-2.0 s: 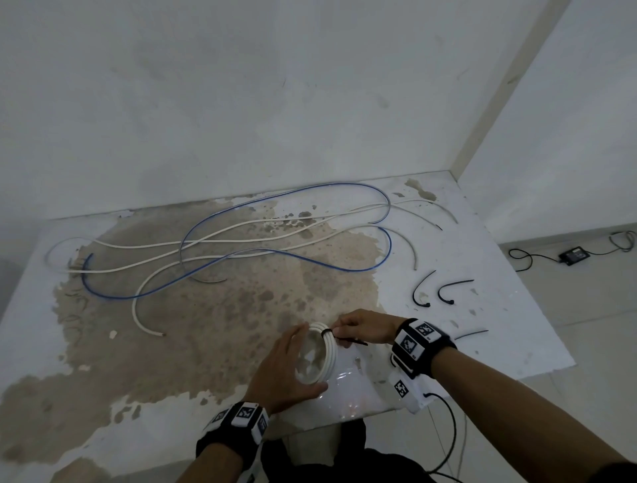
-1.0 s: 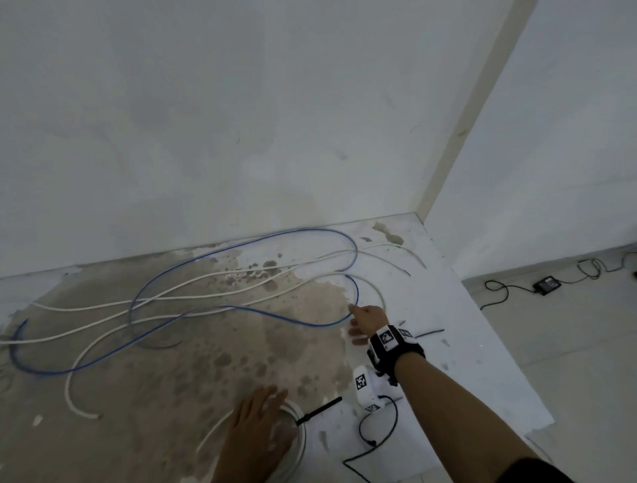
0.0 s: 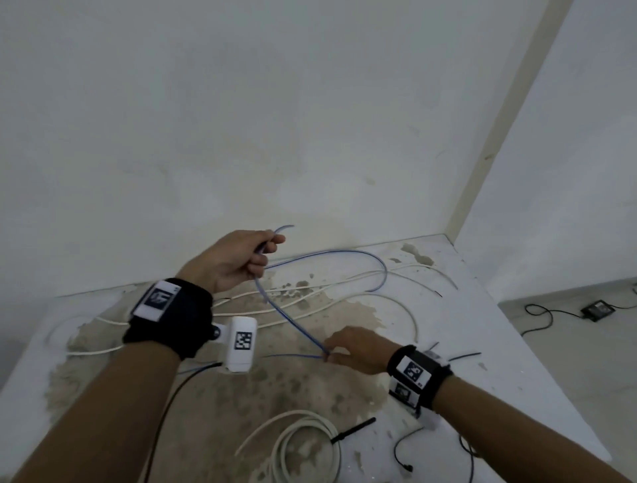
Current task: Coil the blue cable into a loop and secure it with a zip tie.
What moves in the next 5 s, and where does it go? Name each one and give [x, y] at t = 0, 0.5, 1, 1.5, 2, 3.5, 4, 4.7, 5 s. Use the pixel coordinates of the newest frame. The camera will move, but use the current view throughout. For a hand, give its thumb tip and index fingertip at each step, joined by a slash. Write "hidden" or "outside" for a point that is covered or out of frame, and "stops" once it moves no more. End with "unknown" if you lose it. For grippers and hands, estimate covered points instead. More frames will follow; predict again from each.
blue cable: [304, 334] [272, 291] [295, 302] [287, 286] [281, 279] [259, 293] [287, 284] [239, 285] [232, 272]
left hand: [271, 232]/[281, 239] [253, 278]/[264, 290] [264, 257]/[277, 272] [255, 240]/[275, 239] [238, 247]/[239, 280] [229, 246]/[251, 253] [255, 265]/[276, 274] [164, 234]/[173, 230] [166, 241]/[178, 231]
right hand: [326, 359]/[324, 358] [343, 263]/[335, 261] [297, 262]/[295, 246] [300, 240]/[315, 231] [291, 263]/[293, 276] [270, 346]/[255, 318] [296, 273]/[282, 296] [322, 375]/[338, 397] [339, 364]/[355, 384]

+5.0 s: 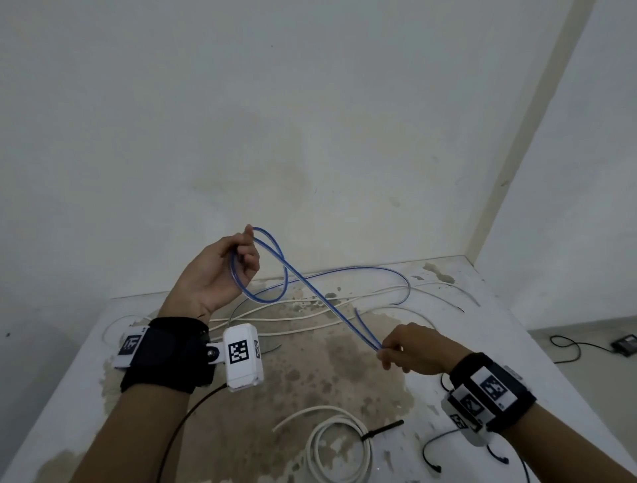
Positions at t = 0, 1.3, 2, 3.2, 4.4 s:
blue cable: [277, 276] [330, 311] [330, 297] [334, 316] [336, 315]
left hand: [244, 236]/[254, 228] [318, 268]/[318, 283] [303, 267]/[319, 267] [319, 269]/[336, 282] [311, 283]/[342, 283]
right hand: [375, 353]/[390, 372] [351, 261]/[364, 290] [350, 267]/[334, 270] [362, 273]/[349, 281] [360, 272]/[341, 270]

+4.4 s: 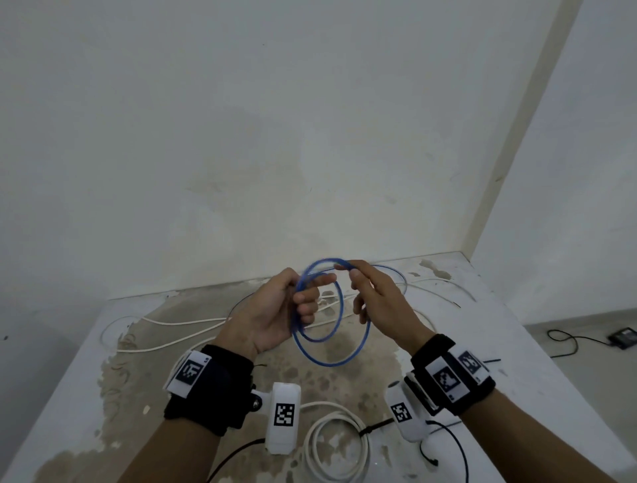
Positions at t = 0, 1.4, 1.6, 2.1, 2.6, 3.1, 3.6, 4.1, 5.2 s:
blue cable: [330, 312] [338, 313] [334, 321] [331, 299] [378, 309] [391, 329] [391, 321] [372, 313] [383, 310]
black zip tie: [425, 438] [425, 438] [425, 438] [425, 438] [425, 438] [425, 438] [445, 431] [434, 343] [383, 283]
left hand: [305, 280]/[336, 280] [321, 274]/[341, 264] [320, 277]/[342, 278] [300, 273]/[319, 265] [352, 275]/[370, 287] [365, 296]/[382, 304] [362, 292]/[379, 302] [346, 288]/[366, 291] [361, 279]/[350, 262]
right hand: [354, 269]/[336, 267] [351, 263]/[333, 270] [343, 272]/[326, 274] [353, 301]/[341, 295] [399, 318]/[386, 310] [448, 378]/[450, 384] [432, 469]/[434, 458] [452, 320]/[439, 312] [407, 288]/[410, 285]

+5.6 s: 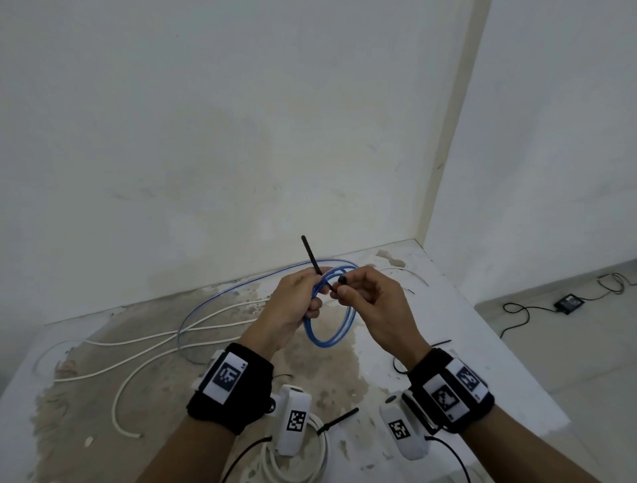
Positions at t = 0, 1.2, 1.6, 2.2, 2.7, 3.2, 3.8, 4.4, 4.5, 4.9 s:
blue cable: [330, 307] [321, 333] [320, 333] [325, 334] [323, 335] [321, 332] [322, 335] [317, 349] [316, 347] [321, 341]
black zip tie: [318, 269] [321, 274] [324, 276] [328, 273] [330, 276] [331, 277] [320, 289] [317, 306] [317, 305] [315, 290]
left hand: [317, 278]/[332, 274] [302, 279]/[326, 277] [307, 281]/[328, 274] [309, 282]/[329, 272] [310, 283]/[329, 274] [311, 280]/[327, 269] [311, 285]/[327, 290] [317, 280]/[328, 307] [321, 285]/[332, 303] [319, 280]/[330, 298]
right hand: [340, 290]/[342, 286] [333, 277]/[333, 267] [333, 280]/[333, 269] [341, 281]/[341, 271] [339, 281]/[339, 270] [337, 283]/[338, 275] [322, 283]/[318, 275] [317, 284]/[315, 287] [319, 284]/[317, 287] [322, 274]/[321, 278]

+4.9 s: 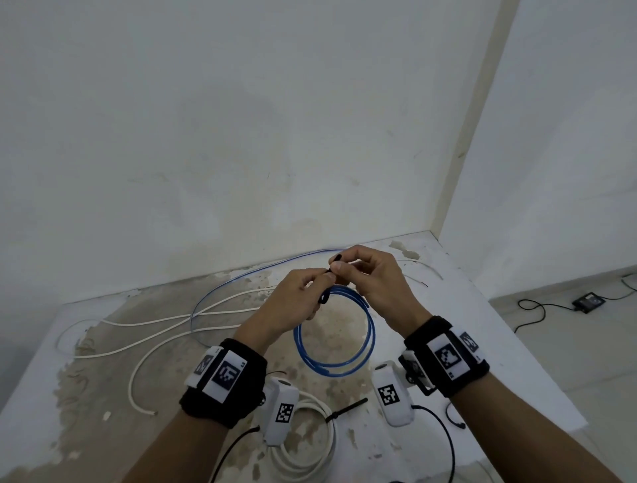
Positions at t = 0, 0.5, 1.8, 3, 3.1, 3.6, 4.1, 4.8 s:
blue cable: [334, 332] [353, 345] [324, 341] [194, 466] stops
thin blue and white cable: [279, 262] [279, 262] [279, 262] [279, 262] [279, 262] [273, 263] [297, 264] [271, 360]
black zip tie: [328, 280] [348, 266] [340, 269] [228, 400] stops
left hand: [333, 270]/[344, 289] [344, 285]/[335, 297] [295, 300]/[308, 301] [199, 393]/[201, 388] [208, 367]/[210, 356] [216, 354]/[211, 355] [236, 302]/[234, 311] [160, 277]/[171, 280]
right hand: [336, 264]/[335, 267] [353, 237]/[353, 238] [346, 298]/[330, 318] [306, 430]/[307, 404] [305, 427]/[306, 403] [309, 427]/[306, 404] [236, 359]/[243, 326] [289, 382]/[292, 393]

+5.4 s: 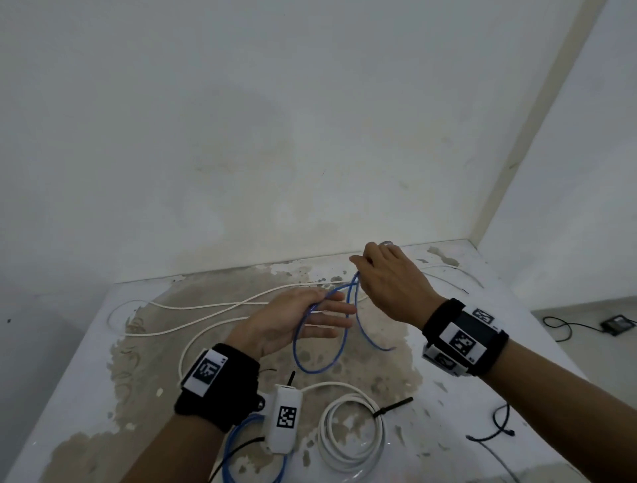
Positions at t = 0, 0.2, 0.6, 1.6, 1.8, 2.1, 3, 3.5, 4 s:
thin blue and white cable: [338, 317] [347, 303] [353, 289] [338, 276] [345, 278] [343, 273] [353, 293] [334, 294] [328, 294]
left hand: [331, 290]/[348, 303] [344, 298]/[358, 309] [334, 286]/[349, 290] [327, 240]/[349, 235] [333, 249]/[357, 244] [331, 240]/[351, 244] [346, 261]/[351, 274] [351, 298]/[362, 315] [323, 254]/[343, 266]
right hand: [366, 277]/[364, 269] [372, 272]/[379, 276] [372, 283]/[365, 296] [359, 285]/[341, 297] [360, 280]/[349, 294] [348, 294]/[341, 315] [391, 276]/[385, 274] [377, 243]/[364, 240] [365, 265]/[356, 248]

